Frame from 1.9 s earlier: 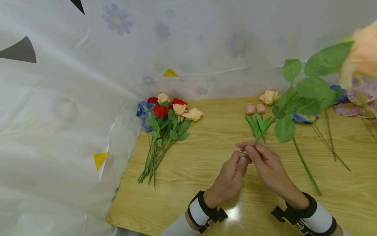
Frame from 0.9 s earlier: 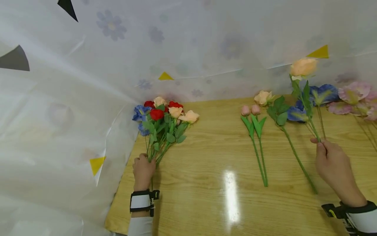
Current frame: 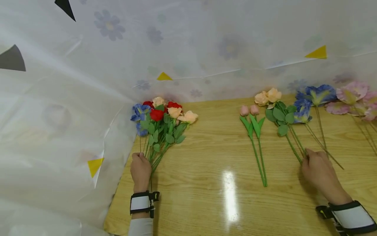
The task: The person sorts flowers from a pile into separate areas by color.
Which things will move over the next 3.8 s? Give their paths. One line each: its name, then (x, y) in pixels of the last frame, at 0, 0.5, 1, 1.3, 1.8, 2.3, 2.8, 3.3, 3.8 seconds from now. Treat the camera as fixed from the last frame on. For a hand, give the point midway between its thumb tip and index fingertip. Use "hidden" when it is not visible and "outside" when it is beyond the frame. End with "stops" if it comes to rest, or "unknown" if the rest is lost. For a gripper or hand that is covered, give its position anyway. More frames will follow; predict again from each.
blue iris: (140, 134) (127, 122) (171, 94) (219, 94) (221, 98) (326, 80) (347, 101) (333, 121) (326, 125)
left hand: (143, 154) (138, 151) (188, 141) (231, 143) (237, 142) (173, 146) (154, 160) (147, 163) (147, 158)
right hand: (307, 154) (302, 151) (267, 154) (248, 159) (262, 160) (332, 144) (349, 146) (355, 151) (359, 157)

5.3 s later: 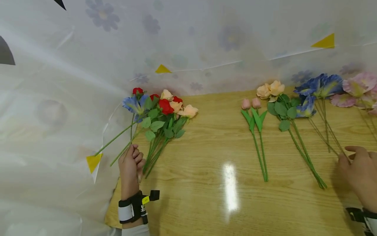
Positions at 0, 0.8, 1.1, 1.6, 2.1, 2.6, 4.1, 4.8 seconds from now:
small red rose: (133, 124) (111, 118) (100, 103) (128, 72) (209, 87) (222, 97) (226, 129) (227, 137)
blue iris: (134, 128) (134, 157) stops
peach rose: (172, 134) (172, 134) (172, 134) (172, 134) (172, 134) (172, 134) (168, 132) (150, 106)
left hand: (135, 145) (92, 167) (98, 159) (157, 138) (233, 142) (188, 142) (157, 154) (175, 147)
right hand: (350, 152) (345, 151) (343, 150) (294, 144) (233, 155) (246, 152) (249, 168) (226, 163)

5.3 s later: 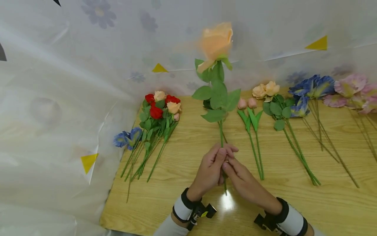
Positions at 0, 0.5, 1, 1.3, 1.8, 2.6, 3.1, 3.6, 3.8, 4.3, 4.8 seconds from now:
peach rose: (219, 102) (249, 95) (304, 99) (308, 104) (302, 110) (295, 122) (298, 124) stops
pink tulip: (166, 141) (166, 141) (166, 141) (165, 140) (159, 128) (186, 116) (214, 127) (232, 125) (250, 127) (259, 130) (259, 130)
left hand: (230, 153) (179, 143) (160, 160) (161, 154) (160, 150) (192, 146) (236, 159) (217, 148) (184, 146) (159, 155) (157, 152)
right hand: (222, 163) (263, 150) (308, 144) (313, 147) (310, 149) (298, 152) (234, 162) (246, 158) (262, 154) (270, 154) (270, 154)

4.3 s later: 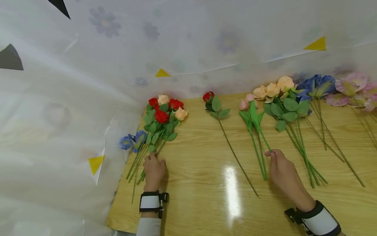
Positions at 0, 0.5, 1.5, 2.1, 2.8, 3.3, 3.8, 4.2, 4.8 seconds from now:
pink tulip: (259, 130) (260, 130) (247, 141) stops
peach rose: (166, 136) (163, 134) (172, 115) (209, 117) (273, 96) (312, 101) (314, 110) (295, 120) (292, 122)
left hand: (162, 156) (160, 153) (177, 143) (227, 150) (177, 149) (148, 169) (151, 166) (154, 166) (162, 154)
right hand: (271, 153) (272, 153) (263, 155) (225, 171) (283, 147) (322, 146) (322, 148) (318, 152) (269, 163)

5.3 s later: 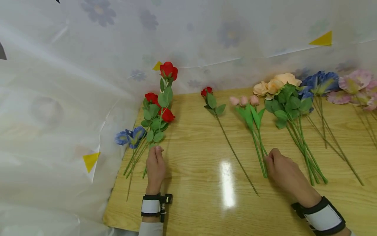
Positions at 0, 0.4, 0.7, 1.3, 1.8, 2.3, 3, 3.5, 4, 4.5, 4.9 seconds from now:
blue iris: (133, 154) (133, 154) (133, 154) (133, 154) (133, 154) (133, 154) (135, 154) (135, 153) (122, 142) (190, 134) (207, 137)
pink tulip: (252, 130) (260, 132) stops
red rose: (164, 108) (162, 97) (175, 88) (235, 95) (239, 104) (242, 111) (240, 125) (238, 130) stops
left hand: (163, 149) (168, 147) (182, 147) unknown
right hand: (269, 160) (272, 162) (259, 153) (232, 146) (250, 140) (255, 142) (251, 146) (249, 157) (243, 154) (226, 156) (235, 160)

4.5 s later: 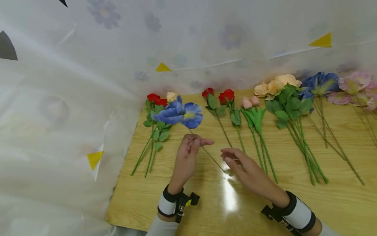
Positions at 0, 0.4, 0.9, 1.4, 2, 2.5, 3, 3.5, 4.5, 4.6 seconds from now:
blue iris: (191, 132) (210, 136) (302, 94) (347, 98) (341, 114) (338, 118) stops
red rose: (157, 135) (157, 135) (157, 135) (157, 135) (159, 134) (157, 131) (154, 125) (153, 116) (210, 96) (220, 99)
left hand: (201, 140) (226, 145) (169, 146) (154, 159) (154, 158) (152, 154) (152, 154) (151, 152) (213, 147) (222, 149)
right hand: (227, 154) (236, 158) (304, 118) (348, 117) (347, 128) (338, 132) (340, 127) (331, 125) (254, 130) (244, 131)

